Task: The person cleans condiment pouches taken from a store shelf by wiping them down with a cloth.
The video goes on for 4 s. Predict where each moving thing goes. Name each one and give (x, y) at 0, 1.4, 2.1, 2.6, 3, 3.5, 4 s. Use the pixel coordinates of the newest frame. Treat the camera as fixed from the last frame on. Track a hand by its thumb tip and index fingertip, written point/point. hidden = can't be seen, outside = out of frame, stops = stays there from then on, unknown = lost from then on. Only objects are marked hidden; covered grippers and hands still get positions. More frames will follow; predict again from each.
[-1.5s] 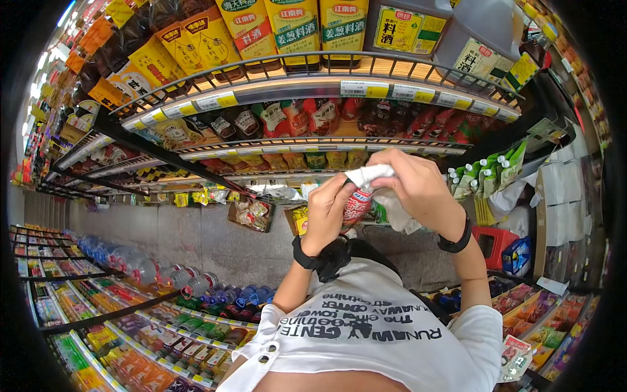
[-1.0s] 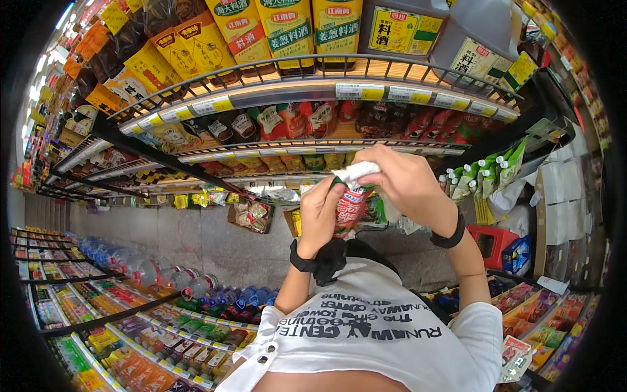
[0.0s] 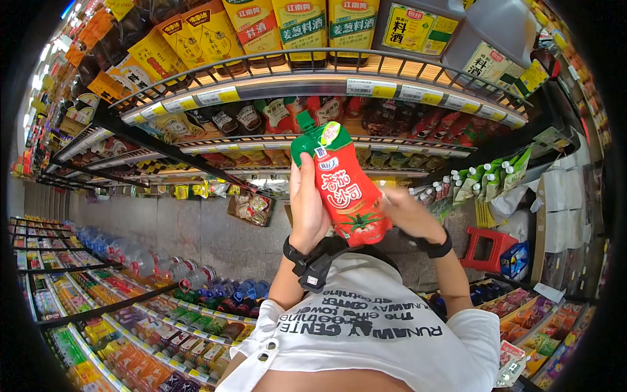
red ketchup pouch with green cap: (342, 186) hidden (344, 208) (374, 220) (365, 182) (360, 118) (358, 116)
white cloth: hidden (363, 185) (418, 198) (407, 222) (401, 196) (371, 142) (376, 137)
left hand: (301, 151)/(314, 140) (353, 195)/(346, 174) (364, 230)/(378, 222) (361, 249)/(377, 249) (340, 211)/(362, 214) (322, 115)/(301, 100) (322, 102)/(315, 100)
right hand: (371, 200)/(361, 189) (362, 227)/(345, 206) (406, 159)/(395, 159) (382, 204)/(396, 200) (400, 159)/(387, 157) (382, 115)/(374, 109) (378, 101)/(375, 93)

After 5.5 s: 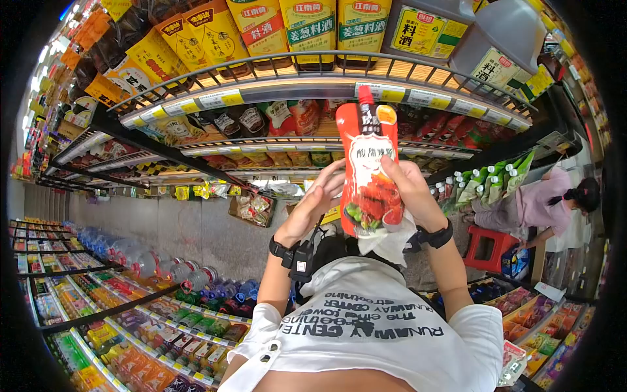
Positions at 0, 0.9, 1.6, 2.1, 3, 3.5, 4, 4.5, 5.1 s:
white cloth: (389, 240) (388, 158) (337, 165) (340, 152) (395, 201) (372, 155) (379, 195) (410, 225) (366, 173)
red sweet chili sauce pouch with red cap: (370, 171) (366, 201) (365, 204) (349, 202) (350, 195) (371, 211) (363, 210) (360, 199) (355, 207)
left hand: (321, 184)/(343, 155) (335, 176)/(372, 164) (326, 177)/(360, 165) (306, 171)/(342, 154) (311, 172)/(353, 164) (337, 174)/(372, 171) (336, 172)/(369, 166) (327, 164)/(367, 160) (326, 173)/(350, 164)
right hand: (383, 157)/(367, 171) (389, 183)/(373, 136) (371, 172)/(335, 135) (348, 199)/(324, 165) (414, 224)/(411, 224) (376, 187)/(367, 164) (390, 230)/(373, 214) (435, 220)/(425, 221) (361, 221)/(347, 198)

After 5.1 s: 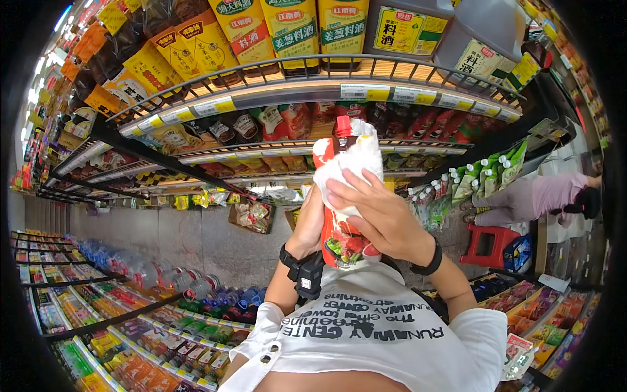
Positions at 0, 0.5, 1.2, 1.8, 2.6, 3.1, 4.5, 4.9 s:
white cloth: (353, 169) (376, 228) (351, 163) (402, 224) (356, 193) (429, 192) (373, 140) (367, 191)
red sweet chili sauce pouch with red cap: (346, 204) (351, 194) (342, 195) (344, 189) (343, 182) (347, 184) (356, 191) (346, 180)
left hand: (316, 173)/(340, 163) (319, 166)/(347, 159) (307, 160)/(342, 149) (310, 159)/(348, 148) (313, 157)/(342, 151) (316, 153)/(352, 143) (324, 159)/(348, 149) (322, 157)/(346, 150)
right hand: (350, 215)/(336, 193) (395, 242)/(388, 241) (363, 193)/(352, 172) (434, 192)/(416, 207) (364, 231)/(348, 212) (471, 157)/(449, 158) (358, 172)/(343, 148) (363, 238)/(348, 223)

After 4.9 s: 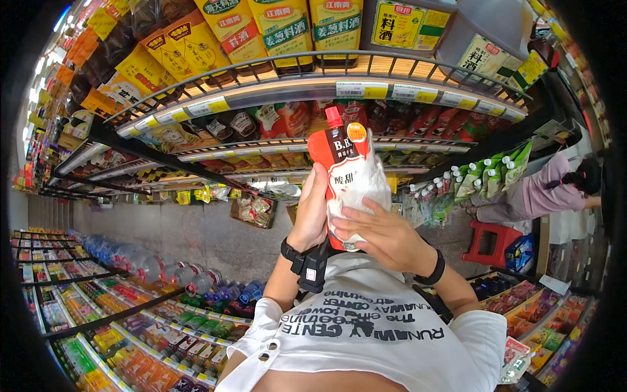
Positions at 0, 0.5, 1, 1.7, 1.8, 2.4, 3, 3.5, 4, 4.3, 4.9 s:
white cloth: (362, 194) (450, 163) (357, 184) (409, 133) (377, 146) (363, 214) (371, 245) (395, 209) (361, 137) (355, 167) (373, 195)
red sweet chili sauce pouch with red cap: (341, 182) (352, 188) (338, 182) (337, 174) (337, 177) (338, 174) (347, 170) (337, 182) (357, 211) (348, 222) (345, 196)
left hand: (316, 159)/(342, 151) (313, 161)/(351, 148) (301, 157)/(331, 146) (294, 144)/(336, 128) (295, 150)/(327, 134) (302, 159)/(329, 144) (307, 157)/(315, 138) (295, 161)/(343, 130) (312, 188)/(368, 169) (302, 188)/(356, 179) (314, 170)/(368, 157)
right hand: (357, 242)/(342, 227) (495, 149)/(470, 146) (366, 219)/(350, 194) (440, 145)/(425, 133) (358, 179)/(346, 148) (366, 248)/(356, 239) (373, 217)/(381, 187) (364, 257)/(363, 227) (383, 170)/(372, 130) (349, 217)/(330, 188) (366, 248)/(339, 233)

